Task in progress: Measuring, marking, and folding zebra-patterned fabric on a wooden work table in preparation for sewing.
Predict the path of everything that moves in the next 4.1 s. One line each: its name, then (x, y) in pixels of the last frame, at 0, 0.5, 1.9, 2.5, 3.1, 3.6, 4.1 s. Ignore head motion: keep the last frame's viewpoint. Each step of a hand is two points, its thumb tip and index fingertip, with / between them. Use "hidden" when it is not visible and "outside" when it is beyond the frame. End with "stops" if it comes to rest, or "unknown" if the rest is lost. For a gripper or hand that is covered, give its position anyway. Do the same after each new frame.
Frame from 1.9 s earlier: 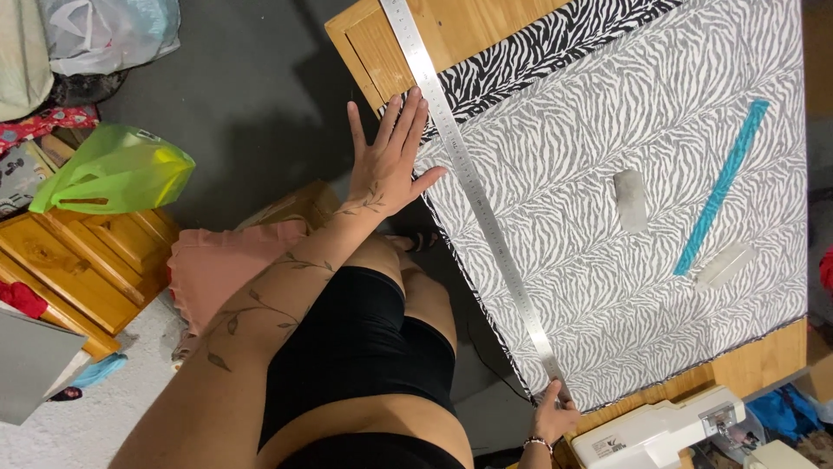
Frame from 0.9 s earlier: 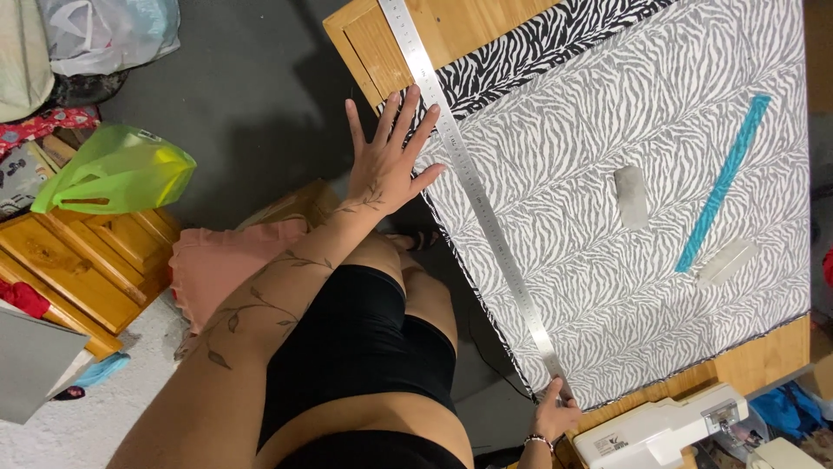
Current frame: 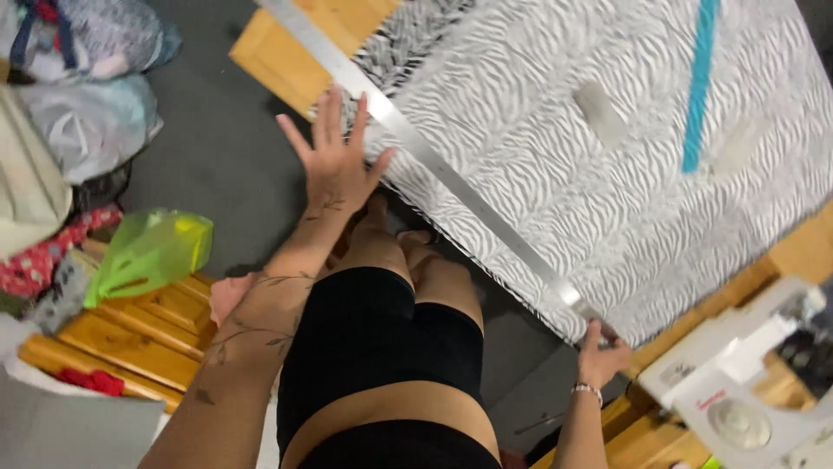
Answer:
long metal ruler: (429, 159) (469, 184) (469, 186) (428, 160) (406, 156) (422, 149) (466, 133)
left hand: (399, 149)/(365, 96) (426, 163)/(401, 110) (420, 168)/(393, 107) (395, 154)/(354, 94) (385, 155)/(346, 92) (391, 158)/(338, 97) (349, 145)/(336, 98)
right hand: (596, 325)/(613, 337) (598, 325)/(617, 340) (597, 323)/(622, 339) (591, 319)/(614, 342) (573, 282)/(600, 278) (447, 184)/(462, 162) (489, 160)/(504, 145)

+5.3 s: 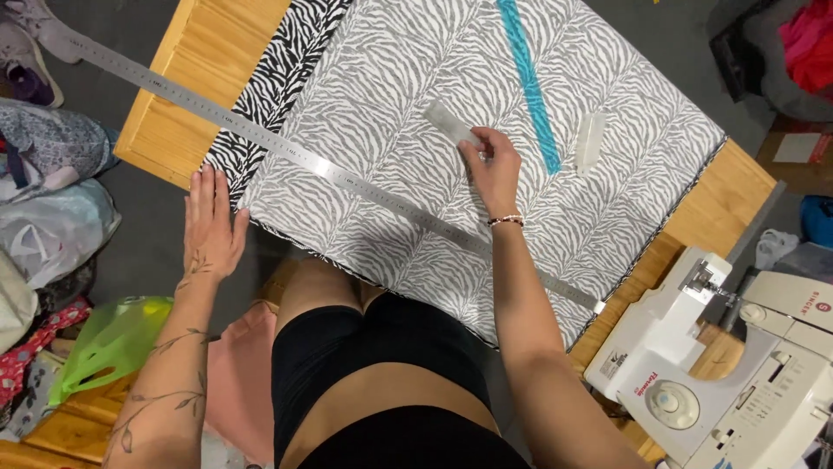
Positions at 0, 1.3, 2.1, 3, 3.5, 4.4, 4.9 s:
small translucent pin box: (453, 126) (472, 115) stops
left hand: (245, 210)/(221, 172) (224, 198)/(208, 189) (214, 203)/(191, 201) (217, 205)/(216, 217) (220, 214)/(212, 218) (218, 201)/(201, 195) (228, 197)/(211, 182)
right hand: (461, 143)/(473, 131) (346, 47)/(337, 32) (226, 188)/(232, 185) (232, 192)/(241, 189) (242, 194)/(243, 196) (229, 208)/(221, 186) (303, 188)/(311, 156)

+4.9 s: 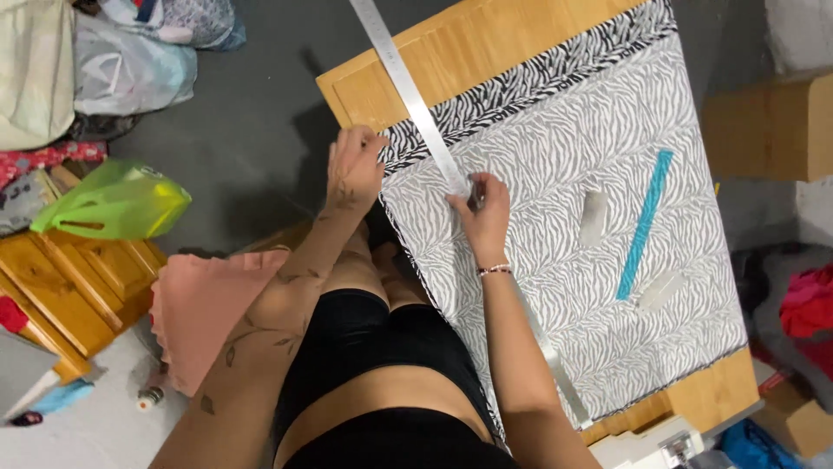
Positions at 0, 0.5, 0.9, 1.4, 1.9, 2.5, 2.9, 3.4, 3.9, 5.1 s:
long metal ruler: (466, 198) (474, 201) (484, 200) (524, 183) (555, 176) (571, 189) (577, 202) (610, 272) (610, 290) (611, 286)
left hand: (382, 165)/(384, 148) (442, 201)/(431, 156) (444, 202)/(432, 156) (443, 202)/(432, 157) (442, 202)/(434, 157) (498, 199)/(502, 155) (533, 163)/(551, 124) (545, 162)/(563, 134) (550, 157)/(549, 109) (548, 152)/(552, 105)
right hand: (450, 197)/(474, 178) (466, 205)/(482, 191) (482, 203)/(485, 204) (515, 193)/(529, 171) (537, 166)/(552, 145) (550, 190)/(566, 172) (603, 338)/(621, 339) (626, 391)/(642, 396) stops

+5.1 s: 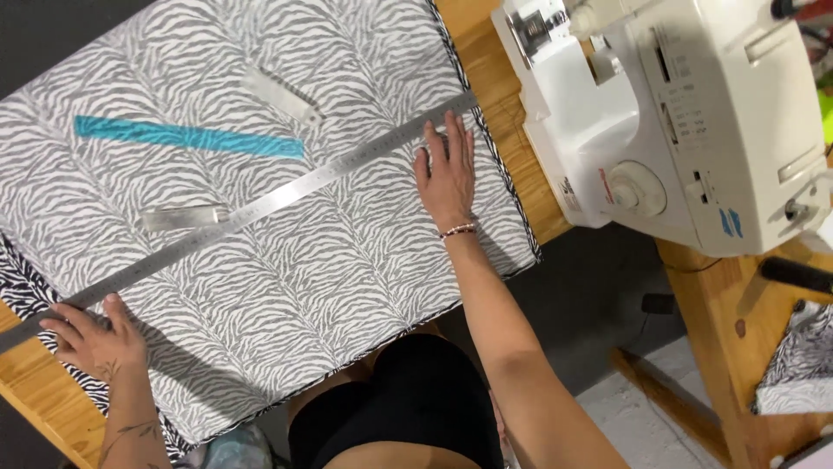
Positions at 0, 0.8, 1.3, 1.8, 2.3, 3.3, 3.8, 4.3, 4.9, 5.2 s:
long metal ruler: (250, 212) (176, 255) (197, 229) (209, 215) (207, 218) (200, 222) (195, 224) (164, 252) (150, 257) (150, 257)
small translucent pin box: (184, 218) (184, 218) (184, 218) (184, 218) (184, 218) (184, 218) (184, 218) (184, 218) (174, 207) (170, 197)
left hand: (109, 297)/(50, 305) (106, 302)/(36, 314) (47, 346)/outside (90, 329)/(12, 355) (59, 327)/outside (41, 342)/outside (38, 348)/outside (61, 334)/outside (82, 337)/outside (82, 338)/outside
right hand: (422, 150)/(427, 124) (396, 160)/(396, 137) (388, 164)/(399, 138) (400, 155)/(406, 137) (398, 159)/(402, 140) (393, 163)/(393, 145) (393, 162)/(399, 141) (242, 218)/(234, 213) (177, 206)/(172, 201) (180, 205)/(171, 202)

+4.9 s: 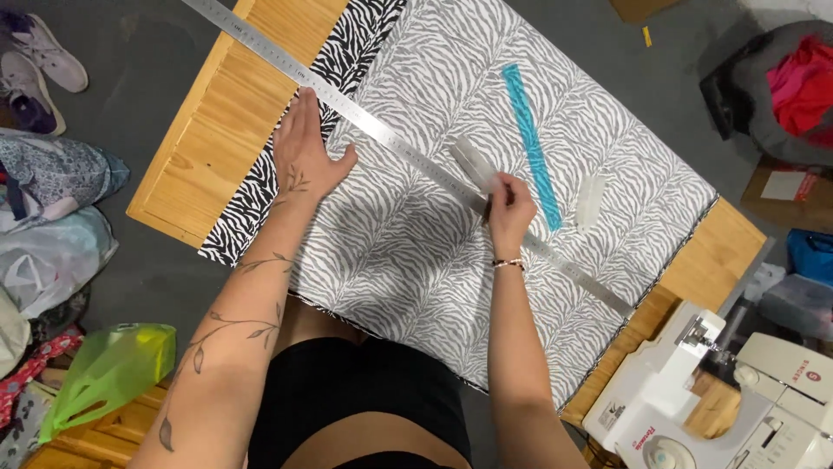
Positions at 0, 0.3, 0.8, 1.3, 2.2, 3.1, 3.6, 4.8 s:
long metal ruler: (401, 147) (401, 147) (401, 147) (401, 147) (401, 147) (404, 121) (403, 112) (401, 112)
small translucent pin box: (476, 164) (482, 158) (469, 150) (467, 140) stops
left hand: (352, 151)/(311, 89) (352, 151)/(314, 90) (353, 154)/(316, 92) (352, 153)/(314, 92) (336, 146)/(301, 99) (332, 145)/(304, 108) (331, 145)/(304, 108) (328, 147)/(316, 124)
right hand: (498, 179)/(499, 173) (494, 177)/(498, 172) (497, 166)/(494, 151) (504, 168)/(506, 159) (366, 113)/(360, 120) (354, 110)/(337, 98) (323, 108)/(330, 104) (333, 94)/(335, 99)

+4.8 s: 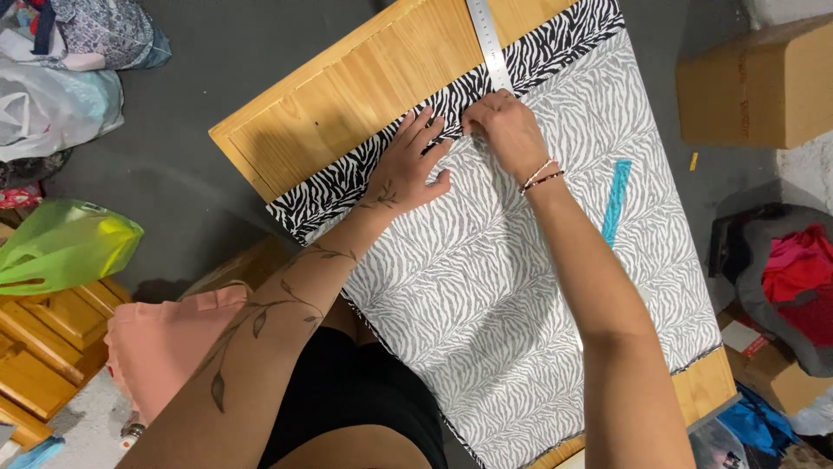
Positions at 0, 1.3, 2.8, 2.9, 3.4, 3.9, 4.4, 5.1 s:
long metal ruler: (523, 156) (523, 156) (523, 156) (523, 156) (523, 156) (523, 156) (541, 189) (530, 176)
left hand: (447, 166)/(451, 142) (439, 178)/(440, 140) (386, 221)/(362, 168) (386, 221)/(363, 168) (386, 220)/(359, 167) (385, 225)/(353, 169) (374, 226)/(348, 175) (338, 233)/(291, 191)
right hand: (470, 115)/(469, 121) (460, 133)/(469, 109) (400, 147)/(422, 101) (392, 156)/(405, 110) (378, 173)/(379, 123) (412, 134)/(440, 81) (519, 182)/(537, 159) (584, 259)/(585, 262)

